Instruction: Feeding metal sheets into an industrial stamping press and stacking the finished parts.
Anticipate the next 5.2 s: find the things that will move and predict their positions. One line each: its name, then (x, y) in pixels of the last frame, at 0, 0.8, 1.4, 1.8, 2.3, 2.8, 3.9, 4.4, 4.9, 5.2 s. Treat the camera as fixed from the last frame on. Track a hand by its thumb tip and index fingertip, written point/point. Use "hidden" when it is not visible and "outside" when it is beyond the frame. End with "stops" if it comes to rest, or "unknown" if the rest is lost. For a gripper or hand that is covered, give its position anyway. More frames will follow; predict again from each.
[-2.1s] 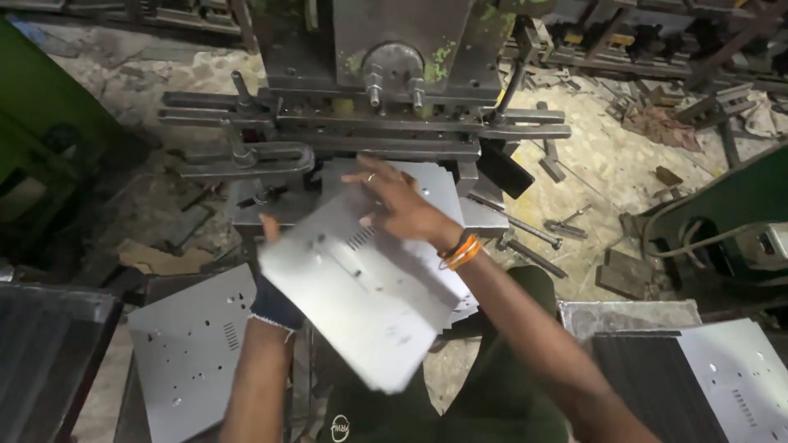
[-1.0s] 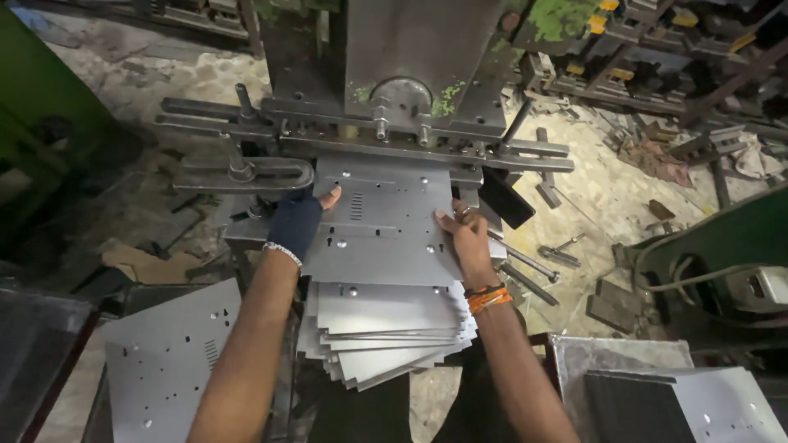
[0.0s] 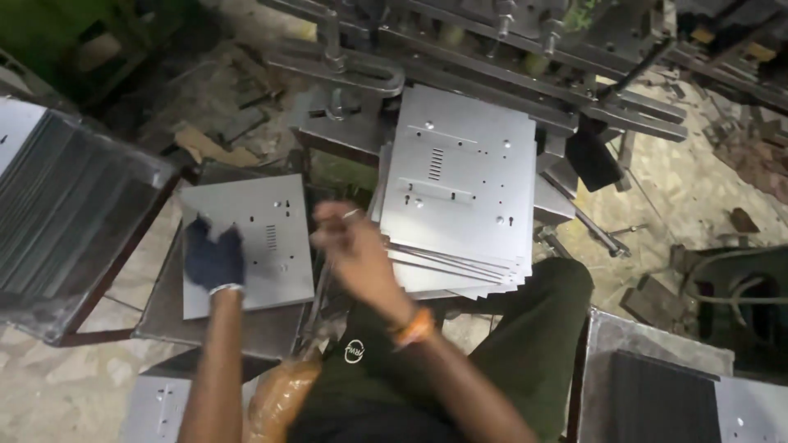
perforated metal sheet: (249, 244) (244, 203) (486, 154) (471, 147) (476, 138) (454, 185) (476, 144) (471, 145) (471, 148) (478, 174)
left hand: (233, 231)/(203, 224) (209, 251)/(202, 232) (444, 147)/(438, 136) (424, 121)/(419, 116) (424, 113)/(420, 112) (420, 162)/(414, 128) (435, 103)/(417, 104) (429, 104)/(409, 99) (426, 108)/(407, 102) (425, 140)/(416, 127)
right hand: (317, 240)/(320, 214) (293, 251)/(304, 220) (538, 180)/(533, 171) (523, 162)/(525, 182) (520, 152)/(521, 151) (503, 170)/(510, 129) (533, 155)/(535, 141) (526, 155)/(533, 140) (524, 153)/(530, 143) (533, 180)/(535, 169)

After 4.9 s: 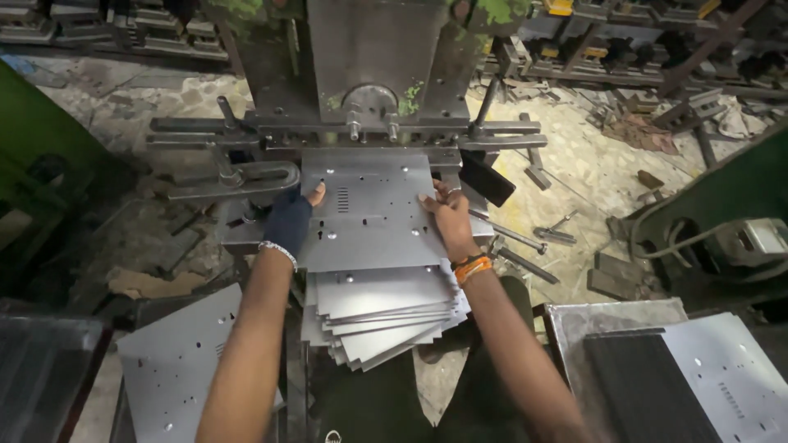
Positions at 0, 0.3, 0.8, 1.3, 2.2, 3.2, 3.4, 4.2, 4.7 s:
perforated metal sheet: (371, 209) (376, 230) hidden hidden hidden hidden hidden hidden hidden
bundle of metal sheets: hidden hidden (375, 258) (379, 266) (429, 281) (438, 258) (410, 240) (382, 238) (380, 246)
left hand: (323, 188)/(309, 187) (326, 217)/(317, 208) (337, 238)/(313, 221) (346, 249)/(320, 224) (408, 263)/(369, 219) (382, 212)/(373, 219) (332, 230)/(329, 226) (304, 259)/(280, 233) (309, 260)/(292, 234)
right hand: (422, 195)/(425, 185) (432, 217)/(433, 206) (432, 240)/(437, 247) (433, 265)/(435, 276) (479, 275)/(466, 275) (494, 270)/(498, 246) (476, 266)/(484, 242) (446, 257)/(461, 223) (449, 258)/(458, 233)

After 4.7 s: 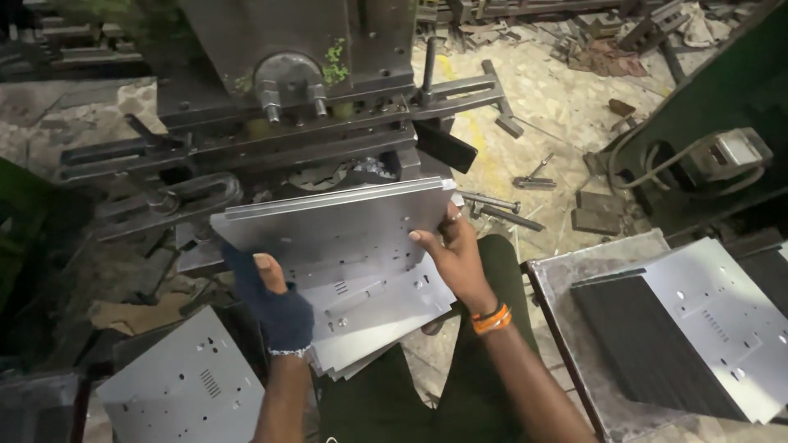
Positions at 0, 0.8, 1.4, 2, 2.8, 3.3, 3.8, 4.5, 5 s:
bundle of metal sheets: (339, 234) (499, 318) (686, 358) (683, 335) (690, 337) (685, 338) (694, 339) (701, 318) (699, 324)
left hand: (262, 263)/(243, 238) (411, 292)/(414, 278) (633, 352)/(652, 354) (664, 328)/(703, 341) (688, 353)/(730, 364) (666, 355)/(706, 372) (677, 346)/(728, 362) (710, 300)/(754, 315) (641, 332)/(635, 344)
right hand: (416, 233)/(422, 204) (584, 287)/(571, 295) (726, 308)/(726, 334) (693, 301)/(713, 296) (701, 293)/(723, 290) (693, 298)/(709, 300) (701, 300)/(719, 307) (704, 274)/(733, 280) (702, 275)/(735, 269)

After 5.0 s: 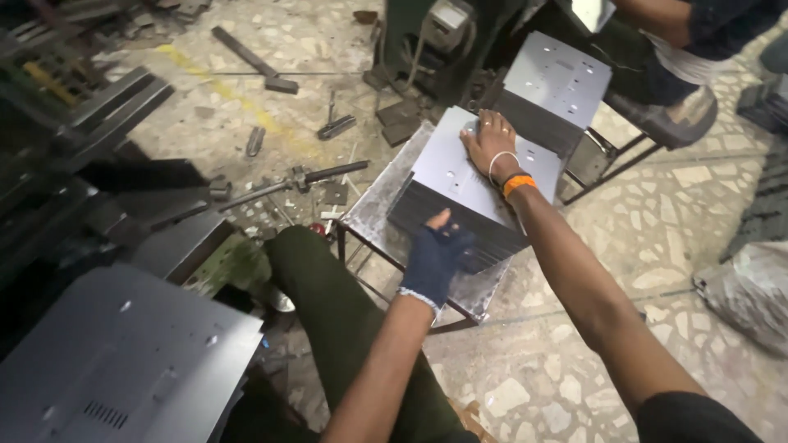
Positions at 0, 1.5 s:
loose stack of metal sheets: (129, 363) outside
left hand: (445, 214)/(448, 226) outside
right hand: (463, 132)/(480, 111) (177, 336)/(211, 325)

